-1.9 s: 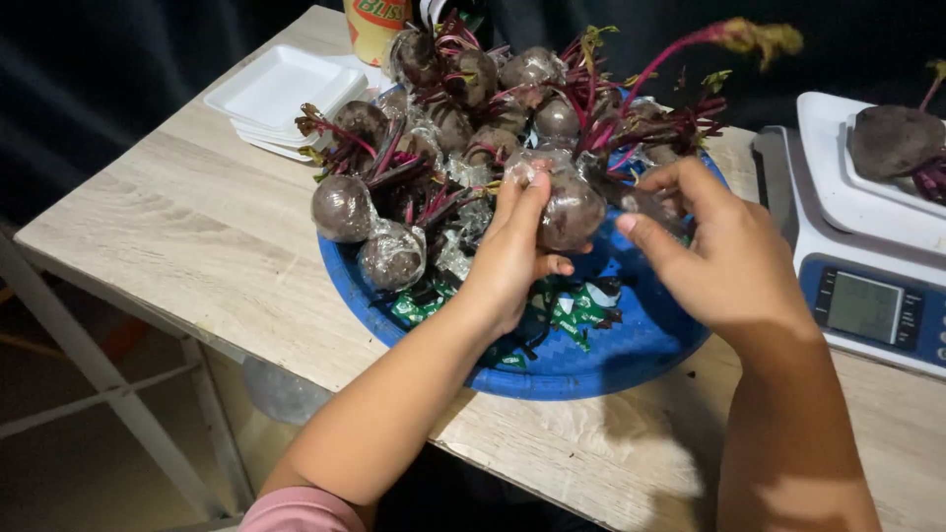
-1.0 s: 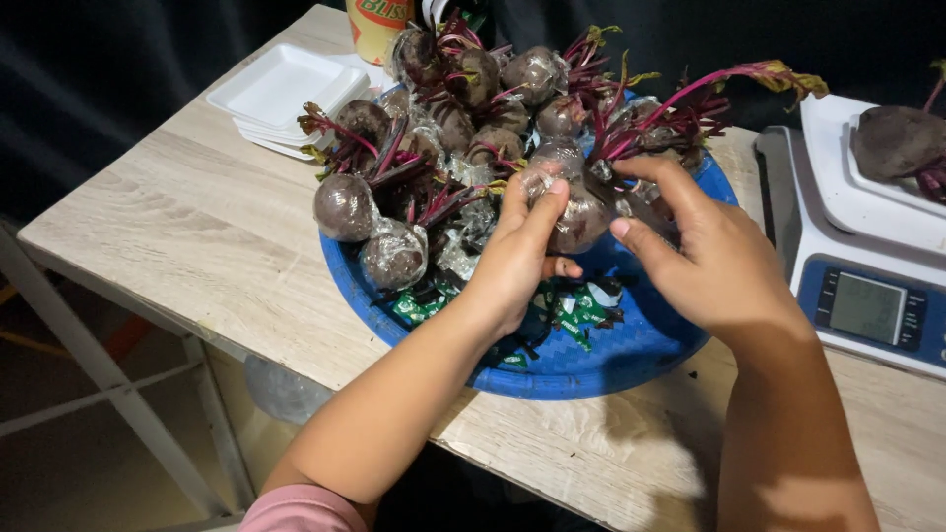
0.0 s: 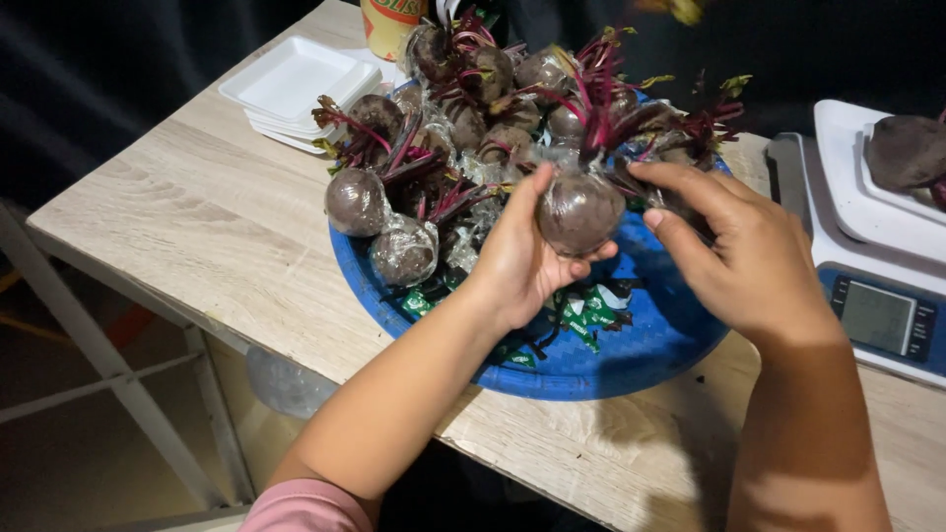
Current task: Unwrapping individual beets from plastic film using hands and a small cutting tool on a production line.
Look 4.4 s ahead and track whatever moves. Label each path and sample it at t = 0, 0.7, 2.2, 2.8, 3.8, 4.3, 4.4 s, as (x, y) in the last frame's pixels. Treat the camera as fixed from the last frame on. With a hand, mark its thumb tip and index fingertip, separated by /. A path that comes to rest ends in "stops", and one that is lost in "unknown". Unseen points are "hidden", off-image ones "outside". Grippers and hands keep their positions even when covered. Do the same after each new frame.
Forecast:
plastic-wrapped beet with long pink stem: (578, 213) (608, 256) (600, 213) (569, 175) (561, 174) (553, 164) (548, 162)
small green-handled cutting knife: (661, 202) (684, 214) (652, 242) (578, 245) (585, 238) (648, 234) (672, 210)
left hand: (551, 166)/(606, 193) (604, 195)/(648, 266) (617, 259)/(592, 169) (590, 219)/(546, 132) (563, 227)/(533, 123) (547, 215)/(541, 140) (499, 153)/(542, 137)
right hand: (656, 216)/(640, 169) (679, 213)/(679, 206) (629, 250)/(631, 168) (574, 261)/(561, 199) (575, 257)/(566, 199) (642, 261)/(626, 196) (677, 236)/(669, 174)

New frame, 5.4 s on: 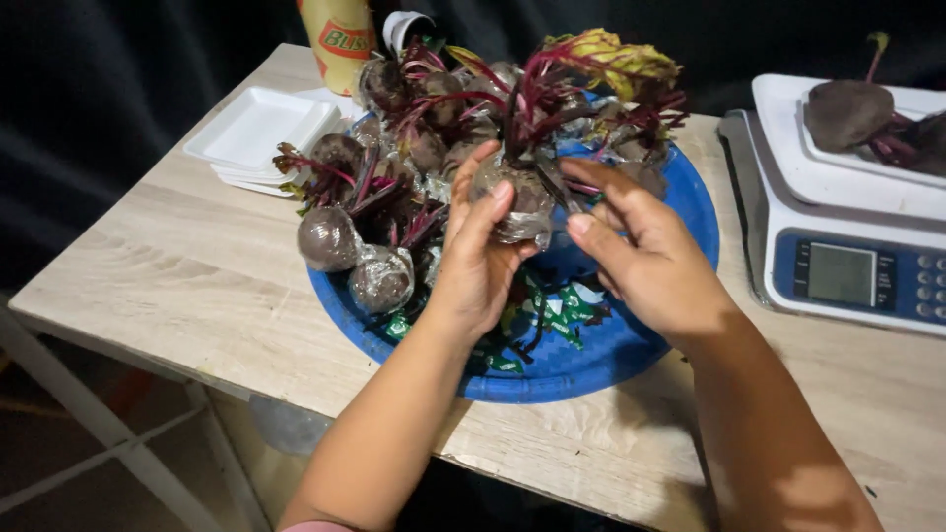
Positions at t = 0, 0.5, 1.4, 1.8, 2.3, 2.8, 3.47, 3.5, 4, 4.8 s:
plastic-wrapped beet with long pink stem: (514, 195) (512, 201) (534, 203) (540, 215) (526, 205) (523, 211) (529, 214) (528, 214) (531, 210) (526, 203)
small green-handled cutting knife: (572, 204) (585, 205) (645, 205) (620, 208) (598, 206) (590, 207) (589, 205) (588, 205) (616, 215) (613, 230)
left hand: (507, 188)/(497, 146) (489, 181)/(515, 182) (497, 170)/(549, 184) (527, 188)/(531, 191) (530, 197)/(504, 167) (518, 194)/(513, 169) (530, 201)/(520, 173) (529, 200)/(521, 174) (534, 190)/(516, 168) (563, 234)/(511, 164)
right hand: (574, 222)/(561, 167) (583, 216)/(570, 164) (631, 235)/(637, 188) (610, 224)/(598, 190) (597, 225)/(588, 199) (581, 222)/(585, 199) (581, 220)/(585, 196) (582, 220)/(585, 196) (599, 217)/(609, 189) (606, 236)/(619, 211)

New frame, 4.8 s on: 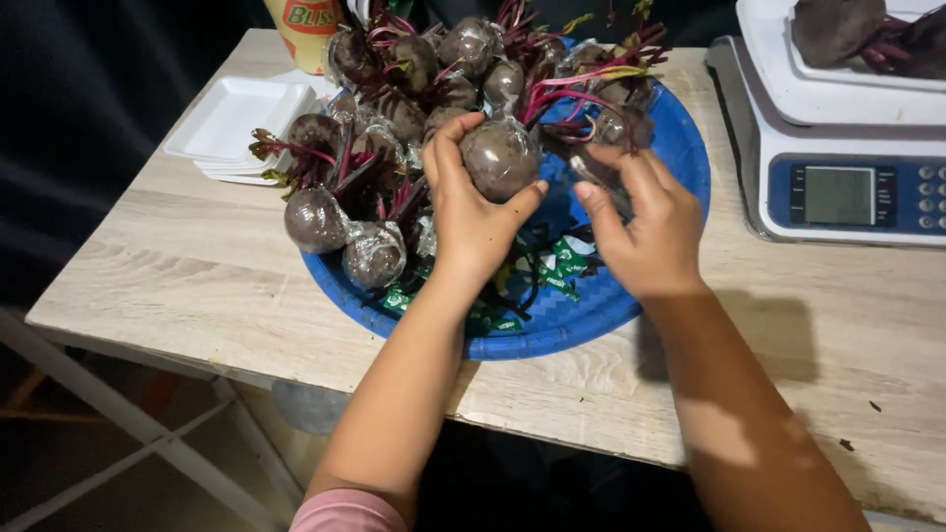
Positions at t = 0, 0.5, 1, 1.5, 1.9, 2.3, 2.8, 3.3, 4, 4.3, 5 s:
plastic-wrapped beet with long pink stem: (500, 158) (506, 156) (506, 156) (510, 157) (518, 167) (509, 178) (510, 168) (511, 167) (526, 186) (519, 180) (533, 192)
left hand: (540, 185)/(479, 119) (555, 165)/(490, 117) (550, 183)/(488, 112) (549, 185)/(480, 114) (508, 176)/(497, 127) (494, 141)/(488, 136) (520, 158)/(496, 130) (527, 165)/(497, 131) (519, 167)/(511, 150) (529, 173)/(503, 142) (528, 170)/(523, 153)
right hand: (582, 181)/(592, 154) (603, 174)/(590, 172) (594, 184)/(575, 184) (596, 173)/(582, 167) (576, 192)/(567, 170) (578, 199)/(579, 172) (581, 187)/(575, 169) (571, 191)/(571, 172) (573, 188)/(576, 169) (568, 196)/(573, 173) (575, 188)/(581, 169)

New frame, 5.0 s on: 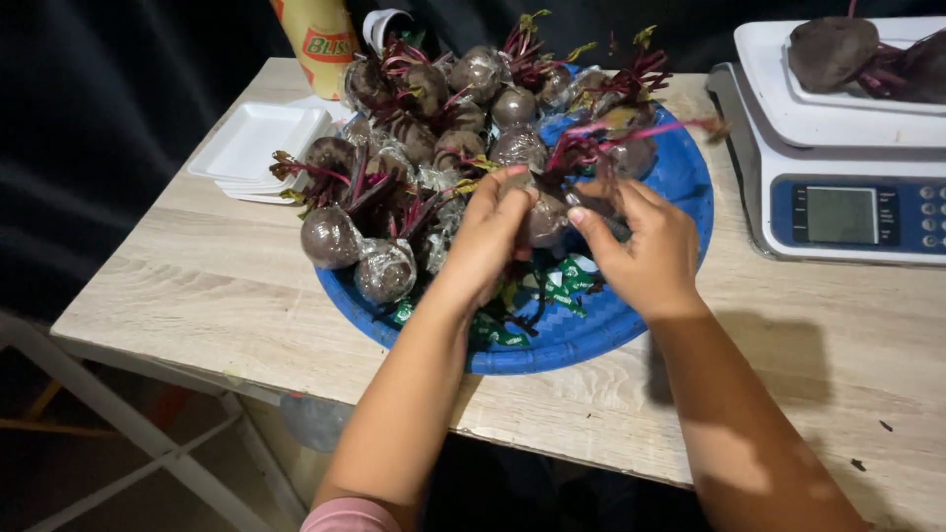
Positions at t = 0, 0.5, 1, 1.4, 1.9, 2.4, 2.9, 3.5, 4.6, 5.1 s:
plastic-wrapped beet with long pink stem: (538, 211) (529, 200) (513, 188) (506, 181) (502, 182) (511, 182) (512, 186) (503, 186) (520, 186) (519, 184)
small green-handled cutting knife: (585, 205) (590, 195) (627, 171) (587, 201) (621, 178) (611, 189) (606, 190) (610, 191) (613, 191) (598, 195)
left hand: (532, 191)/(528, 175) (514, 179)/(501, 166) (552, 194)/(492, 163) (548, 206)/(474, 148) (476, 144)/(485, 170) (482, 146)/(511, 171) (491, 151)/(517, 176) (459, 144)/(528, 177) (526, 169)/(495, 153) (555, 186)/(507, 148)
right hand: (578, 208)/(583, 189) (586, 207)/(592, 185) (629, 180)/(634, 168) (576, 212)/(588, 189) (616, 181)/(623, 166) (600, 192)/(607, 177) (598, 194)/(605, 179) (602, 190)/(608, 176) (604, 191)/(611, 174) (589, 198)/(600, 180)

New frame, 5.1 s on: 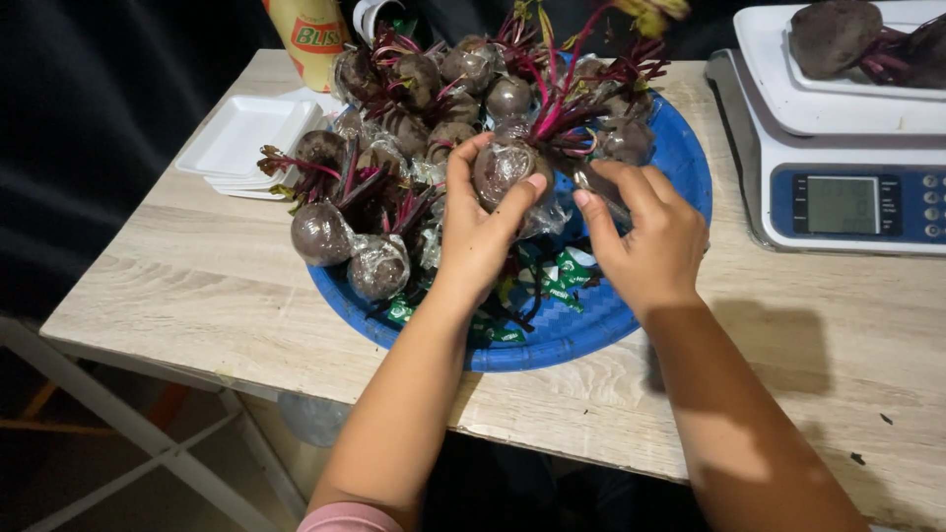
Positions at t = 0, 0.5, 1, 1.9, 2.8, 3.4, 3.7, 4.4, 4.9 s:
plastic-wrapped beet with long pink stem: (511, 176) (514, 177) (515, 181) (527, 184) (517, 190) (518, 177) (518, 176) (526, 185) (538, 199)
small green-handled cutting knife: (593, 186) (588, 189) (604, 174) (611, 168) (617, 179) (609, 190) (618, 186) (600, 195) (602, 197)
left hand: (548, 178)/(499, 139) (546, 179)/(501, 141) (544, 175)/(501, 143) (506, 153)/(511, 168) (485, 139)/(524, 181) (501, 148)/(495, 151) (524, 165)/(487, 146) (537, 168)/(505, 144) (529, 175)/(515, 168)
right hand: (583, 190)/(595, 171) (578, 195)/(583, 178) (594, 183)/(612, 159) (622, 172)/(604, 168) (612, 178)/(604, 163) (597, 188)/(594, 174) (602, 184)/(602, 171) (589, 195)/(600, 192) (591, 199)/(604, 194)

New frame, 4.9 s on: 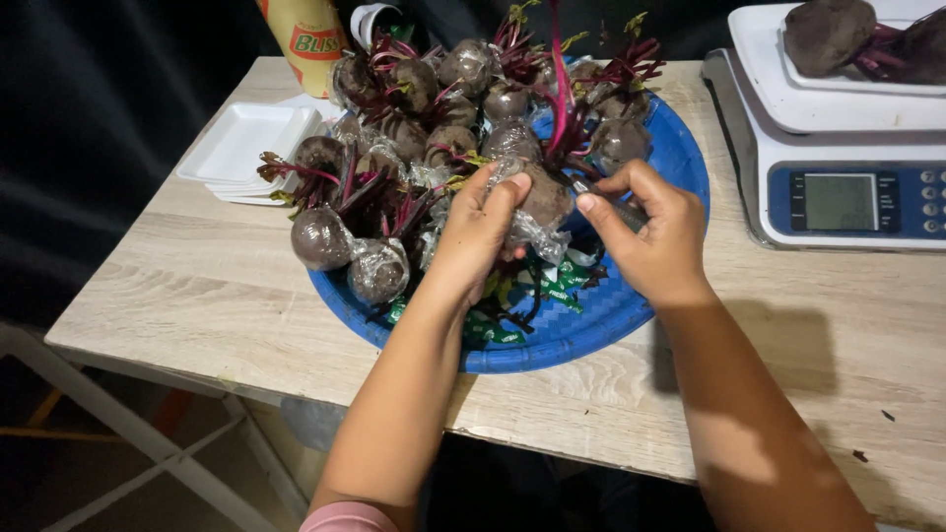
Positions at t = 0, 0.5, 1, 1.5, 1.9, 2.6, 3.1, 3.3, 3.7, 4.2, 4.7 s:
plastic-wrapped beet with long pink stem: (534, 199) (537, 207) (540, 203) (512, 184) (510, 184) (509, 180) (523, 186) (500, 187) (503, 193) stops
small green-handled cutting knife: (597, 197) (598, 196) (600, 188) (609, 181) (605, 185) (613, 181) (617, 174) (605, 194) stops
left hand: (523, 176)/(510, 169) (527, 176)/(534, 177) (528, 178)/(526, 177) (555, 212)/(484, 147) (542, 186)/(491, 160) (514, 168)/(515, 183) (517, 179)/(503, 148) (504, 166)/(506, 170) (515, 179)/(499, 161) (526, 195)/(495, 163) (525, 197)/(496, 164)
right hand: (586, 198)/(599, 193) (589, 200)/(611, 193) (592, 196)/(620, 185) (602, 186)/(623, 180) (593, 191)/(614, 185) (601, 180)/(617, 174) (618, 179)/(627, 177) (605, 202)/(609, 196) (606, 203)/(611, 189) (602, 201)/(613, 188) (601, 202)/(605, 189)

